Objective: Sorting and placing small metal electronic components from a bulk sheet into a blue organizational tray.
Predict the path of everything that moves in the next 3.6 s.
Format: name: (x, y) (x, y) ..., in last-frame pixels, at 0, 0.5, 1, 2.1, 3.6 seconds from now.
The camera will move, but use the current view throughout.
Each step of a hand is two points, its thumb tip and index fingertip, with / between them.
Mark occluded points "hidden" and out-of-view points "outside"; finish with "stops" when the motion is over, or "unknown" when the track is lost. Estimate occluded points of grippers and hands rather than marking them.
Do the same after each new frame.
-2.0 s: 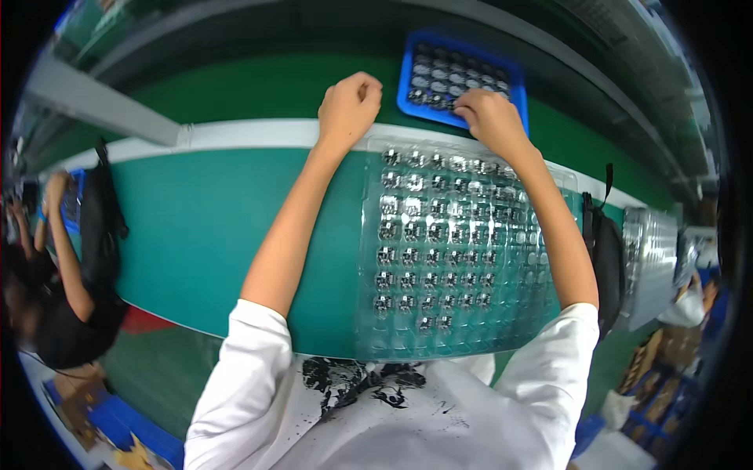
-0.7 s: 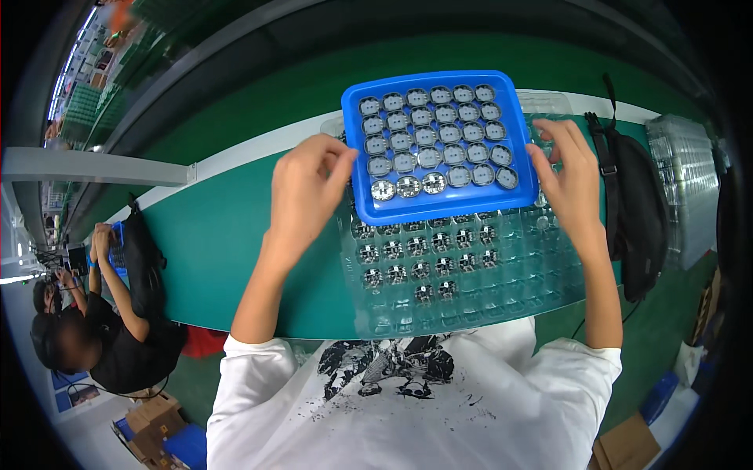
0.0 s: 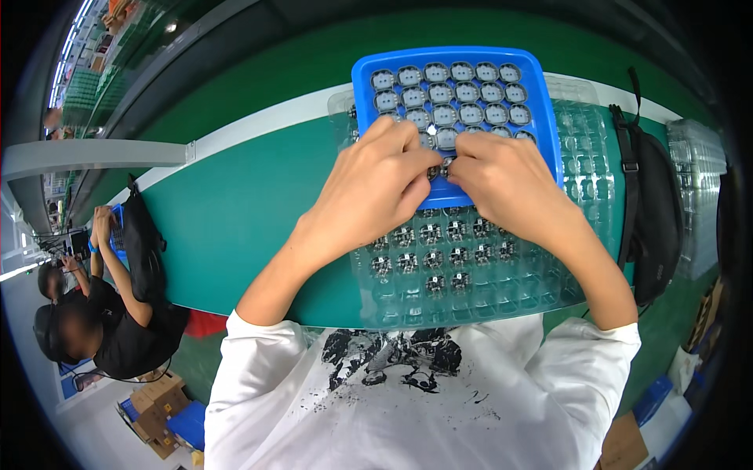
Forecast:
small round circuit board: (435, 283) (435, 280) (415, 236) (394, 145) hidden
small round circuit board: (460, 281) (460, 281) (475, 237) (476, 161) (479, 158)
left hand: (414, 177)/(430, 162) (426, 305)/(429, 294) (399, 250)/(397, 243) (384, 152)/(384, 144) (409, 163)/(413, 149)
right hand: (462, 177)/(465, 174) (488, 258)/(500, 248) (499, 261)/(498, 250) (497, 171)/(498, 169) (489, 170)/(490, 163)

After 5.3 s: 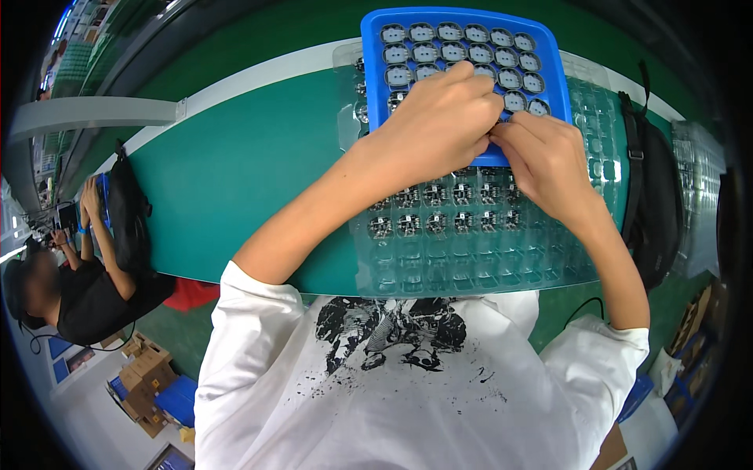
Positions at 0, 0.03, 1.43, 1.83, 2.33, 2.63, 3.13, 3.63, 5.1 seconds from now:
small round circuit board: (512, 219) (512, 219) (527, 186) (523, 126) (523, 124) (525, 127) (526, 133) stops
small round circuit board: (513, 190) (513, 190) (513, 190) (513, 190) (513, 190) (513, 190) (513, 190) (515, 193) (532, 133)
left hand: (477, 133)/(480, 118) (479, 133)/(481, 117) (473, 124)/(471, 103) (510, 256)/(508, 249) (512, 249)/(508, 243) (512, 251)/(509, 244) (467, 353)/(475, 343) (470, 332)/(476, 320) (482, 327)/(478, 324)
right hand: (503, 141)/(503, 136) (503, 140)/(502, 134) (544, 208)/(546, 198) (541, 140)/(538, 130) (541, 141)/(535, 129) (542, 142)/(536, 130) (550, 156)/(552, 144) (526, 220)/(526, 206) (557, 155)/(556, 143)

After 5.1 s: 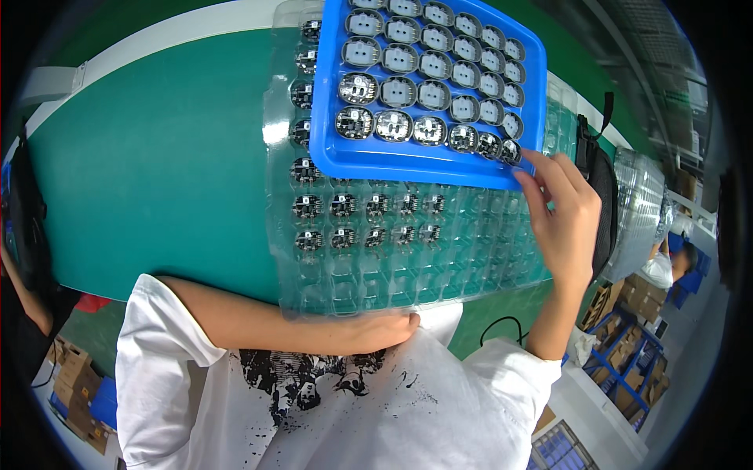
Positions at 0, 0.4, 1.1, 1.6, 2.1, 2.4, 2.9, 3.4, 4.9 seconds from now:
small round circuit board: (431, 234) (442, 240) (521, 127) (521, 126) (517, 126) (515, 125) (508, 125) stops
small round circuit board: (434, 203) (434, 203) (434, 203) (434, 203) (434, 203) (434, 203) (434, 203) (512, 123) (487, 114)
small round circuit board: (407, 203) (407, 203) (407, 203) (407, 203) (407, 203) (407, 203) (407, 203) (407, 203) (475, 175)
left hand: (418, 332)/(408, 326) (412, 327)/(399, 328) (422, 321)/(406, 331) (419, 322)/(404, 330) (421, 321)/(397, 329) (410, 329)/(395, 333) (409, 328)/(392, 332) (430, 327)/(407, 331) (408, 328)/(391, 335)
right hand: (526, 176)/(530, 165) (461, 266)/(462, 257) (535, 139)/(536, 135) (535, 137)/(537, 132) (533, 139)/(534, 134) (530, 135)/(530, 131) (477, 223)/(481, 212) (528, 146)/(533, 140) (492, 204)/(493, 194)

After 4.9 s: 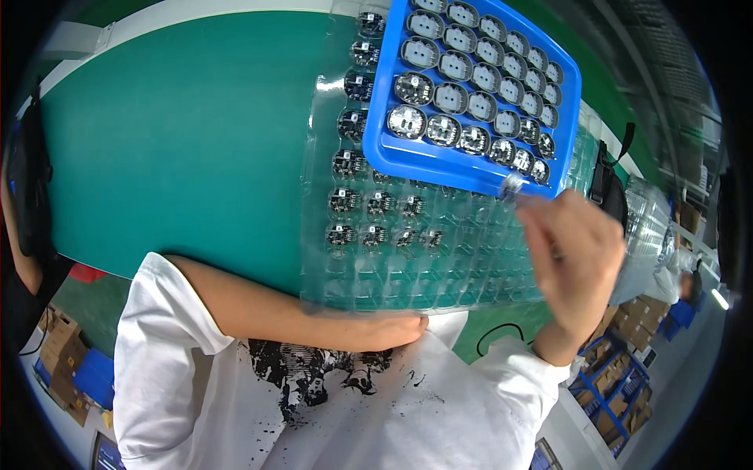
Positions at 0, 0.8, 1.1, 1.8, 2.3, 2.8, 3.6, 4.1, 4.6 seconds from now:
small round circuit board: (511, 188) (511, 124) (507, 121) stops
small round circuit board: (432, 239) (432, 239) (432, 239) (467, 220) (488, 109) (487, 109) (479, 110) stops
small round circuit board: (405, 239) (405, 239) (405, 239) (405, 239) (405, 239) (405, 239) (405, 239) (482, 176) (461, 103)
left hand: (414, 327)/(396, 332) (416, 329)/(403, 322) (411, 339)/(414, 316) (412, 328)/(398, 330) (418, 328)/(403, 331) stops
right hand: (522, 218)/(526, 208) (532, 145)/(531, 129) (522, 143)/(521, 126) (483, 246)/(487, 240) (505, 127)/(504, 115) (505, 126)/(503, 114) (478, 166)/(484, 149) (495, 206)/(494, 197) (469, 120)/(477, 114)

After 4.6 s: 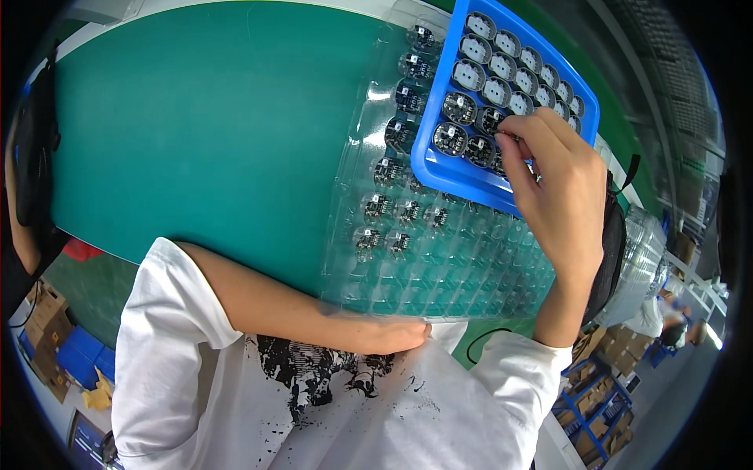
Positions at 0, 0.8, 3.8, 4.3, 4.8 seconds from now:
small round circuit board: (367, 240) (367, 240) (485, 171) (501, 92) (491, 90)
right hand: (503, 140)/(511, 135) (500, 140)/(501, 128) (502, 212)/(504, 198) (514, 109)/(514, 98) (503, 105)/(506, 95)

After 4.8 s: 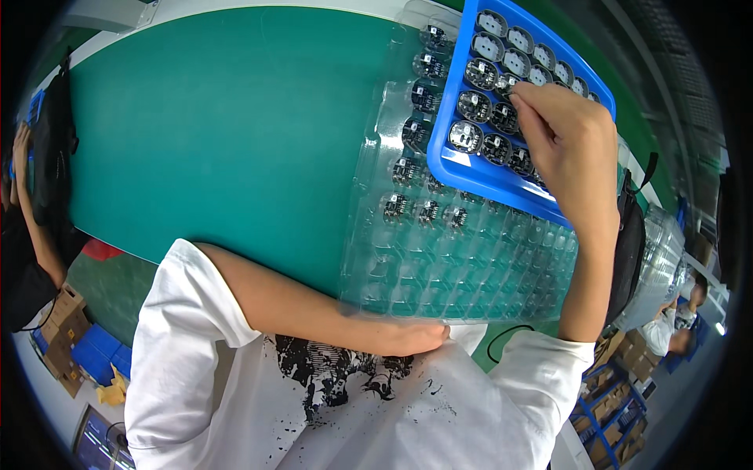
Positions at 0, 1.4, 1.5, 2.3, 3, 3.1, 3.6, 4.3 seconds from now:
small round circuit board: (394, 207) (487, 45) stops
small round circuit board: (426, 211) (426, 211) (426, 211) (433, 215) (535, 99) stops
right hand: (520, 101)/(522, 91) (502, 58)/(505, 48) (499, 58)/(501, 51) (455, 241)/(457, 227) (543, 115)/(546, 111) (541, 114)/(544, 109) (542, 112)/(543, 107) (485, 242)/(487, 238)

